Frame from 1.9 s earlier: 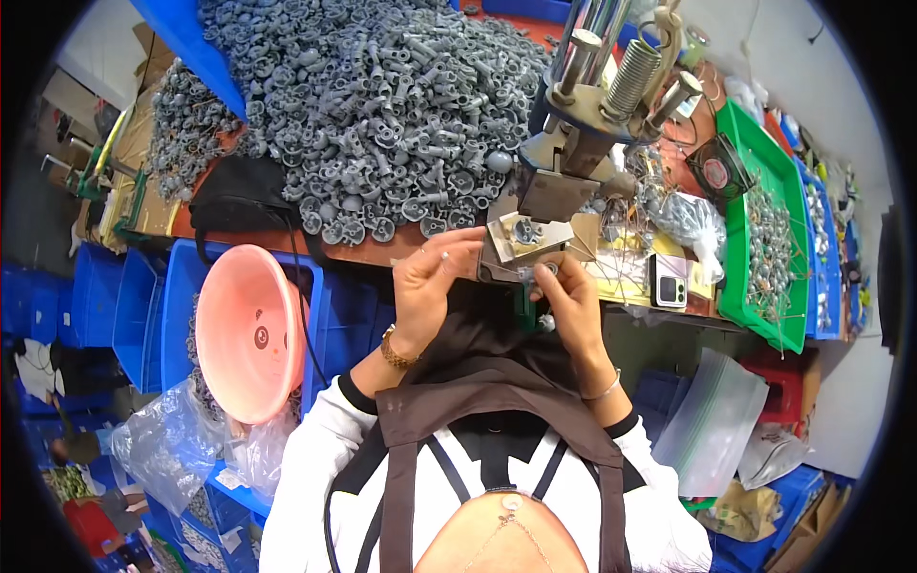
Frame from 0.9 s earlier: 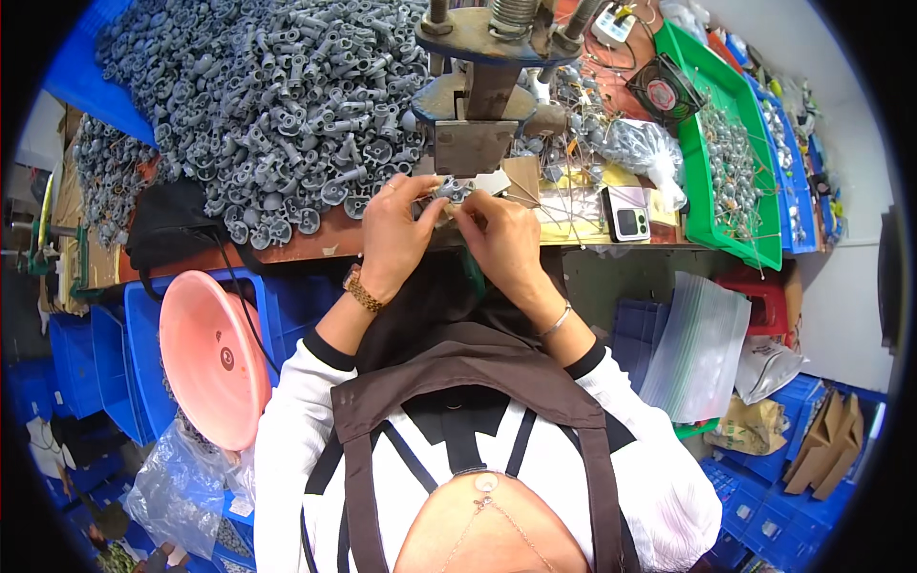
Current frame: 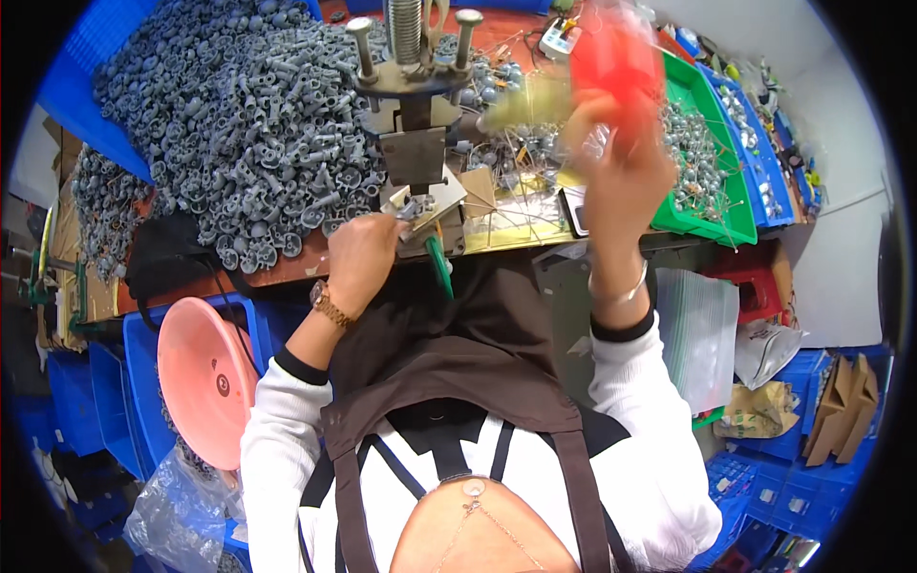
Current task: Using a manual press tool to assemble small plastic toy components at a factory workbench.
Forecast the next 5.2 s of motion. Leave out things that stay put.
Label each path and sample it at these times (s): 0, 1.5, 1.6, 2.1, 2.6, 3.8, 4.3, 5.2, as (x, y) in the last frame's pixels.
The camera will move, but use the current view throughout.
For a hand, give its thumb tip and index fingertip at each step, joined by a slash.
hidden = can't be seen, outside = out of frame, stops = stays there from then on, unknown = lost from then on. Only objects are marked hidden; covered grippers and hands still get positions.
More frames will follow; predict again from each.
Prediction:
press lever with red knob: (552, 100) hidden hidden hidden hidden hidden hidden (488, 92)
wire with gray ball: (427, 222) (207, 357) stops
wire with gray ball: hidden (588, 155) (585, 154) (588, 163) (552, 239) (440, 231) (451, 229) (431, 224)
gray plastic half shell: hidden hidden hidden (223, 179) (422, 202) stops
gray plastic socket piece: hidden hidden hidden hidden hidden (404, 215) (451, 229) (412, 210)
left hand: (398, 227)/(388, 230) (261, 205)/(258, 192) (259, 209)/(257, 191) (216, 185)/(218, 169) (430, 220)/(417, 191) (391, 217)/(389, 197) (365, 219)/(352, 196) (413, 216)/(412, 200)
right hand: (553, 121)/(583, 101) (623, 122)/(608, 112) (618, 124)/(603, 113) (612, 138)/(603, 127) (568, 215)/(557, 217) (433, 230)/(448, 234) (460, 218)/(461, 219) (476, 170)/(477, 173)

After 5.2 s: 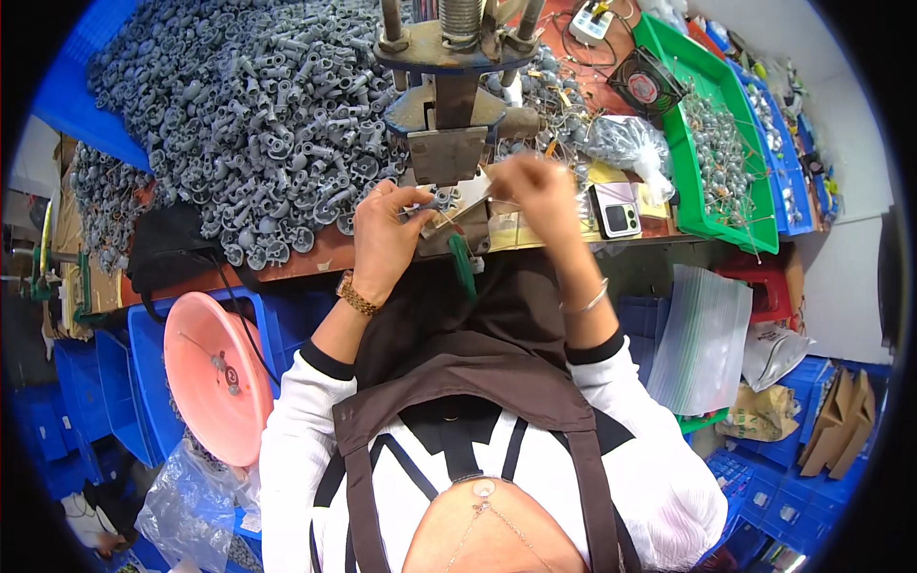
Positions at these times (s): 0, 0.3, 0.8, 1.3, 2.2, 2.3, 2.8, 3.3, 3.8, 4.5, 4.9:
press lever with red knob: (512, 79) (546, 20) (517, 52) stops
wire with gray ball: (447, 222) (445, 227) (463, 256) (212, 400) hidden hidden hidden hidden hidden hidden hidden
wire with gray ball: hidden hidden hidden (586, 30) (633, 197) (637, 204) (600, 192) (614, 183) (611, 197) (548, 272) (541, 285)
gray plastic half shell: (446, 198) (440, 198) (459, 252) hidden hidden hidden hidden hidden hidden hidden hidden
gray plastic socket piece: (427, 206) (425, 203) (440, 255) hidden hidden hidden hidden hidden hidden hidden hidden
gray plastic half shell: hidden hidden hidden hidden hidden hidden (205, 159) (191, 161) (216, 141) (433, 202) (447, 199)
left hand: (428, 213)/(427, 196) (428, 211)/(425, 199) (403, 249)/(399, 271) (197, 395)/(197, 403) (215, 139)/(202, 126) (222, 158)/(212, 149) (217, 160)/(208, 147) (206, 155)/(202, 152) (232, 133)/(220, 129) (439, 210)/(424, 180) (391, 198)/(376, 168)
right hand: (498, 166)/(498, 168) (563, 31)/(551, 4) (578, 76)/(586, 71) outside/(602, 10) (683, 201)/(673, 201) (682, 221)/(667, 202) (628, 200)/(610, 208) (641, 193)/(626, 172) (639, 199)/(621, 184) (558, 245)/(538, 259) (540, 266)/(526, 275)

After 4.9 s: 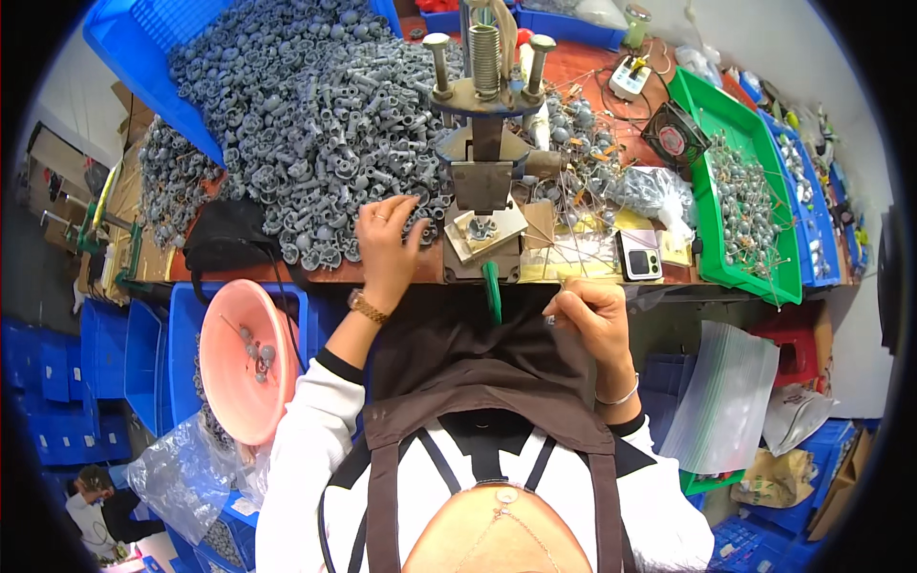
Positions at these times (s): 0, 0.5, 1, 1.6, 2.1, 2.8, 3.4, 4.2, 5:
press lever with red knob: (537, 112) (537, 112) (537, 112) (537, 112) (537, 112) (537, 112) (540, 90) (535, 120) (535, 120)
wire with gray ball: (556, 308) (534, 293) (484, 268) (488, 267) (511, 282) (472, 239) (491, 257) (367, 303) hidden
gray plastic half shell: (481, 226) (481, 226) (481, 226) (481, 226) (481, 226) (481, 226) (487, 224) (363, 306) hidden
gray plastic socket piece: hidden (405, 203) (449, 237) (466, 253) (495, 259) (463, 233) (466, 225) (343, 300) hidden
left hand: (435, 225)/(424, 197) (416, 216)/(421, 202) (443, 249)/(441, 231) (465, 267)/(461, 243) (431, 250)/(439, 239) (460, 238)/(457, 224) (464, 237)/(462, 224) (317, 302)/(323, 323) (385, 238)/(373, 223)
right hand: (556, 291)/(544, 299) (532, 268)/(521, 264) (493, 270)/(506, 281) (501, 281)/(514, 294) (504, 249)/(498, 255) (482, 246)/(491, 245) (539, 43)/(544, 47) (561, 159)/(571, 169) (612, 49)/(614, 52)

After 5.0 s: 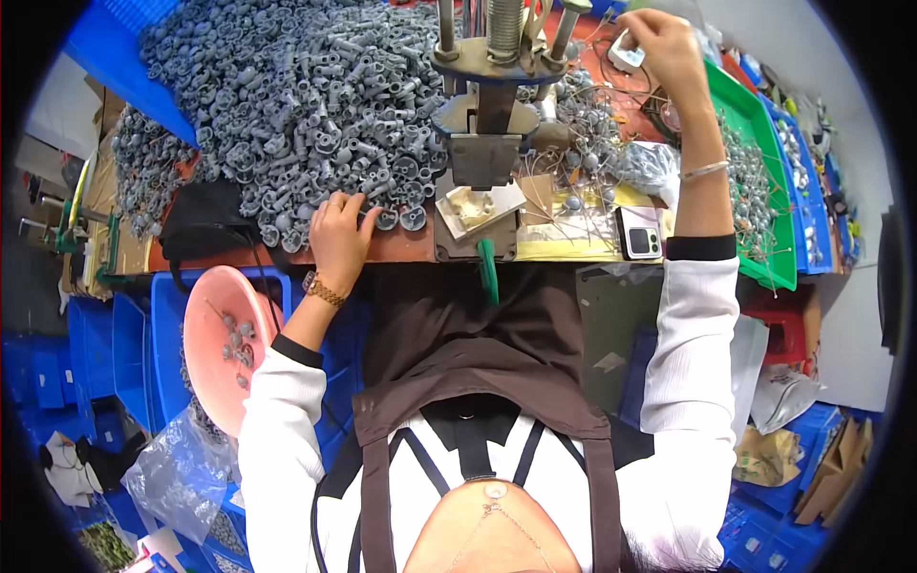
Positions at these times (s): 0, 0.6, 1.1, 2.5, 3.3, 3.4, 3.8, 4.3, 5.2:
wire with gray ball: (609, 43) (688, 188) (553, 266) (486, 239) (485, 242) (515, 245) (477, 219) (488, 220) (416, 283)
gray plastic half shell: hidden (485, 202) (486, 199) (486, 199) (486, 199) (486, 199) (486, 199) (487, 199) (371, 296)
gray plastic socket piece: hidden hidden (378, 179) (460, 219) (477, 234) (520, 222) (471, 212) (472, 202) (345, 291)
left hand: (379, 209)/(367, 192) (477, 212)/(478, 194) (385, 192)/(385, 168) (447, 224)/(452, 204) (452, 241)/(465, 224) (407, 216)/(410, 194) (466, 230)/(461, 217) (472, 212)/(475, 200) (308, 283)/(316, 299)
right hand: (636, 23)/(637, 27) (717, 182)/(692, 170) (574, 256)/(553, 252) (489, 240)/(479, 249) (501, 225)/(490, 229) (507, 222)/(503, 219) (483, 223)/(483, 222) (568, 108)/(560, 110) (582, 213)/(587, 207)

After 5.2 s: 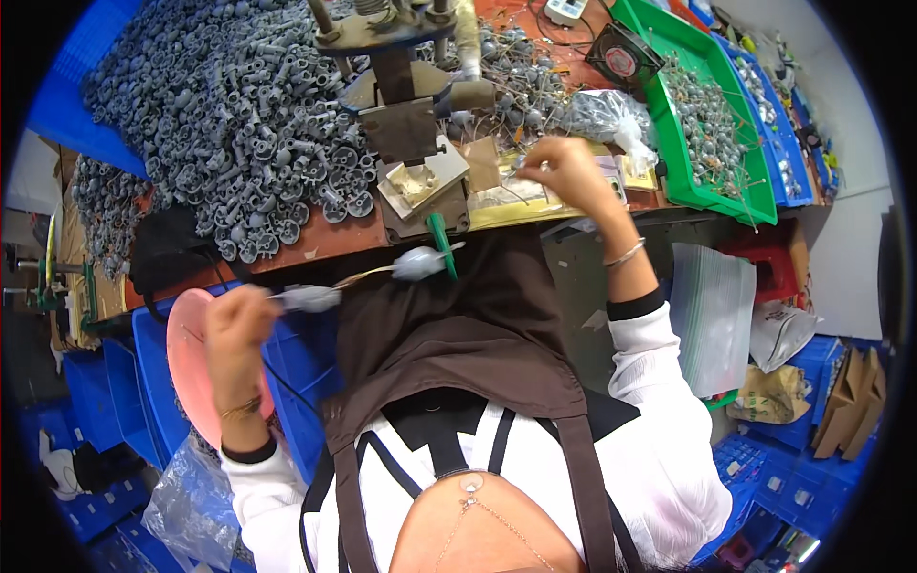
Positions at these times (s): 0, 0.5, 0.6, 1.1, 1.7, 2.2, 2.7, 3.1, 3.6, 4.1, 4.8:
wire with gray ball: hidden outside (591, 3) (550, 160) (531, 192) (528, 259) (457, 229) (437, 219) (435, 226) (456, 228) (415, 199)
gray plastic half shell: hidden hidden hidden (343, 220) (416, 178) (419, 178) (419, 178) (419, 178) (419, 178) (419, 178) hidden
gray plastic socket piece: hidden hidden hidden hidden hidden (344, 202) (331, 197) (393, 195) (403, 200) (441, 205) (408, 186)
left hand: (259, 297)/(271, 312) (207, 331)/(195, 317) (279, 270)/(265, 252) (344, 232)/(341, 214) (420, 190)/(410, 172) (351, 205)/(355, 182) (338, 201)/(339, 185) (374, 203)/(376, 185) (394, 213)/(389, 191) (365, 213)/(367, 198) (405, 193)/(398, 182)
right hand: (527, 173)/(531, 166) outside outside (624, 147)/(595, 153) (592, 180)/(568, 182) (551, 216)/(548, 238) (462, 228)/(468, 236) (444, 230)/(459, 235) (449, 235)/(462, 239) (453, 194)/(450, 201) (422, 202)/(434, 198)

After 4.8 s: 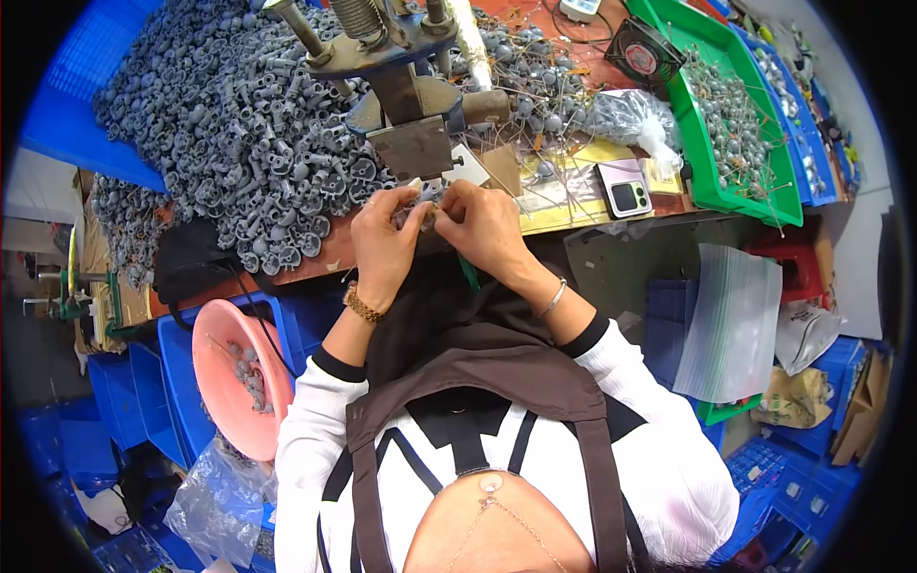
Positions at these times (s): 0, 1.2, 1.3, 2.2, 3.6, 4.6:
wire with gray ball: (434, 211) (447, 247) (433, 274) hidden hidden hidden
wire with gray ball: hidden hidden hidden (571, 93) (460, 227) (481, 240)
gray plastic socket piece: (427, 198) (426, 241) (383, 284) hidden hidden hidden
gray plastic half shell: (383, 226) (383, 226) (383, 226) (383, 226) (436, 191) (436, 191)
gray plastic socket piece: hidden hidden hidden hidden (380, 184) (464, 219)
left hand: (424, 205)/(417, 193) (414, 247)/(411, 261) (353, 274)/(363, 296) (393, 230)/(384, 213) (371, 187)/(371, 176) (380, 226)/(391, 209)
right hand: (442, 213)/(454, 209) (567, 30)/(575, 22) (550, 40)/(560, 38) (638, 54)/(601, 24) (465, 239)/(465, 249) (478, 207)/(474, 213)

